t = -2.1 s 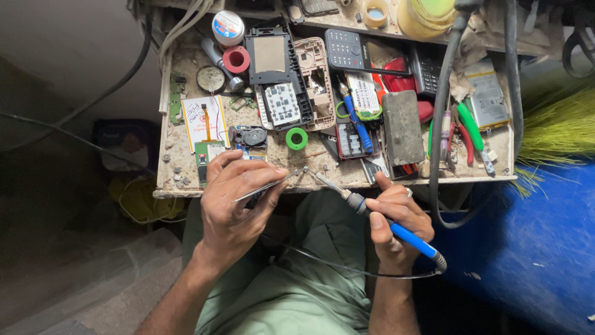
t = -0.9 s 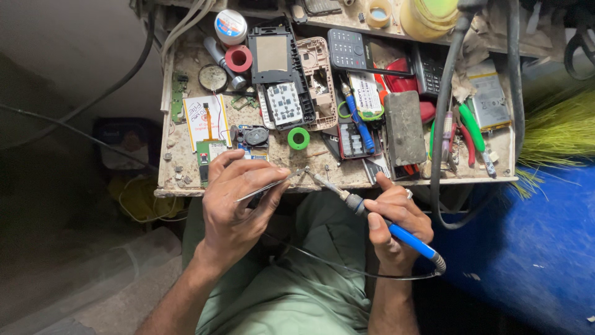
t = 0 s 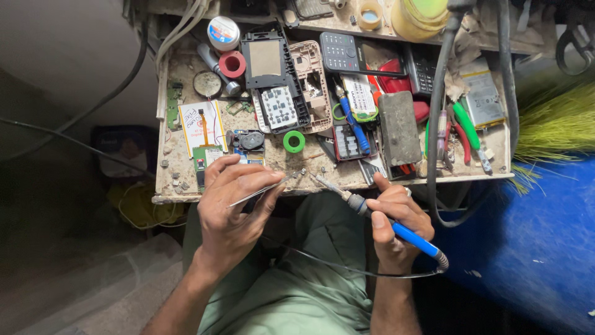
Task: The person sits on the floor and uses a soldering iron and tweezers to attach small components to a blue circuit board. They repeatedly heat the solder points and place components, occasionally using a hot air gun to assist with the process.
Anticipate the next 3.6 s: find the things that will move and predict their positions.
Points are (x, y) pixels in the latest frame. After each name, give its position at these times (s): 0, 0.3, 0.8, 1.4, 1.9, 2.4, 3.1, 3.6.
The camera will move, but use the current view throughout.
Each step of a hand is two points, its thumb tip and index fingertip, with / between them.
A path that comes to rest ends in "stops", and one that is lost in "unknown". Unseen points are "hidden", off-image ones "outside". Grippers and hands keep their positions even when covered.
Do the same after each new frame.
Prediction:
blue-handled soldering iron: (381, 218) (382, 218) (391, 217) (393, 239) (410, 242) (423, 239) (445, 243) (372, 261)
metal tweezers: (259, 192) (256, 193) (135, 243) (40, 325) (153, 245) (192, 246) (375, 99) (284, 97)
left hand: (281, 186)/(277, 174) (280, 186)/(275, 176) (207, 205)/(188, 195) (146, 247)/(132, 234) (204, 208)/(186, 159) (223, 202)/(221, 174) (366, 79)/(349, 89) (246, 284)/(239, 277)
right hand: (375, 211)/(371, 201) (375, 211)/(373, 202) (386, 213)/(382, 200) (389, 242)/(390, 219) (411, 259)/(415, 229) (419, 257)/(429, 228) (446, 264)/(454, 232) (344, 270)/(367, 257)

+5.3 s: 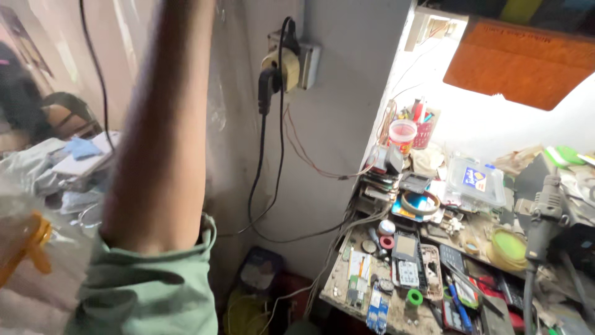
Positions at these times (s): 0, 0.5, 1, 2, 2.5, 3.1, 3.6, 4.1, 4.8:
grey rectangular metal block: (497, 316) (497, 316) (497, 316) (497, 316) outside outside outside (388, 334) outside
green circuit board with white screen panel: (357, 279) (357, 279) (357, 279) (357, 279) (357, 279) (357, 279) (357, 279) (357, 279) (352, 315)
blue circuit board: (378, 308) (378, 308) (378, 308) (378, 308) (395, 330) (388, 332) outside outside outside
left hand: (232, 52)/(228, 53) (276, 61)/(270, 53) (296, 152)/(290, 138) outside outside outside outside outside (351, 329)/(341, 319)

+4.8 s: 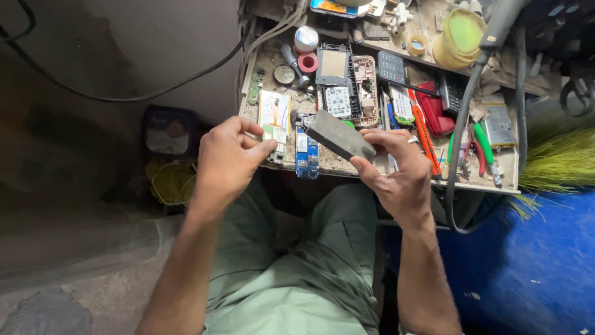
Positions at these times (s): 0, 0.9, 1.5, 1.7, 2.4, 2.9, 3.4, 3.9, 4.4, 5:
grey rectangular metal block: (340, 137) (291, 148) (286, 150) stops
green circuit board with white screen panel: (273, 126) (271, 140) (267, 133) stops
tiny silver connector component: (347, 159) (347, 159) (347, 159) (347, 159) (340, 154) (333, 171) (306, 178) stops
left hand: (272, 142)/(259, 135) (263, 161)/(243, 165) (261, 247)/(253, 244) (260, 255)/(254, 249) (258, 250)/(252, 243) stops
right hand: (351, 159)/(368, 135) (315, 168)/(317, 139) (366, 169)/(367, 161) (356, 161)/(352, 153) (347, 162)/(347, 155) (343, 175)/(348, 168) (316, 186)/(320, 180) stops

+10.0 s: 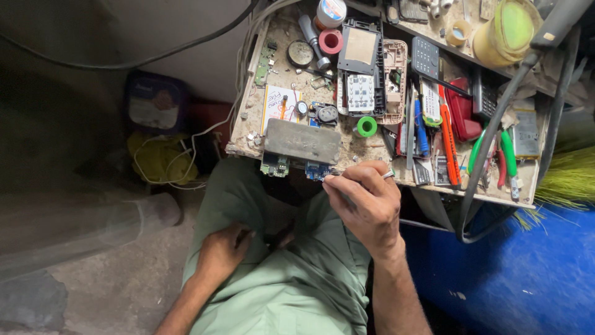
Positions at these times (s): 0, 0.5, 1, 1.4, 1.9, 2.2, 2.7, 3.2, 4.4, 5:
metal tweezers: (411, 128) (411, 128) (411, 128) (411, 128) (408, 131) (424, 143) (389, 246) (251, 234) (212, 226) (211, 223)
left hand: (251, 235)/(247, 229) (250, 236)/(247, 229) (251, 235)/(247, 228) (250, 234)/(247, 227) (249, 236)/(245, 227) (249, 238)/(245, 230) (313, 269)/(308, 244) (253, 238)/(262, 237) (224, 204)/(244, 203) (213, 218)/(217, 215)
right hand: (327, 182)/(331, 179) (325, 182)/(331, 178) (329, 186)/(339, 177) (413, 146)/(423, 149) (410, 148)/(417, 153) (434, 153)/(437, 157) (423, 240)/(439, 243) (587, 165)/(589, 162) (588, 57)/outside outside

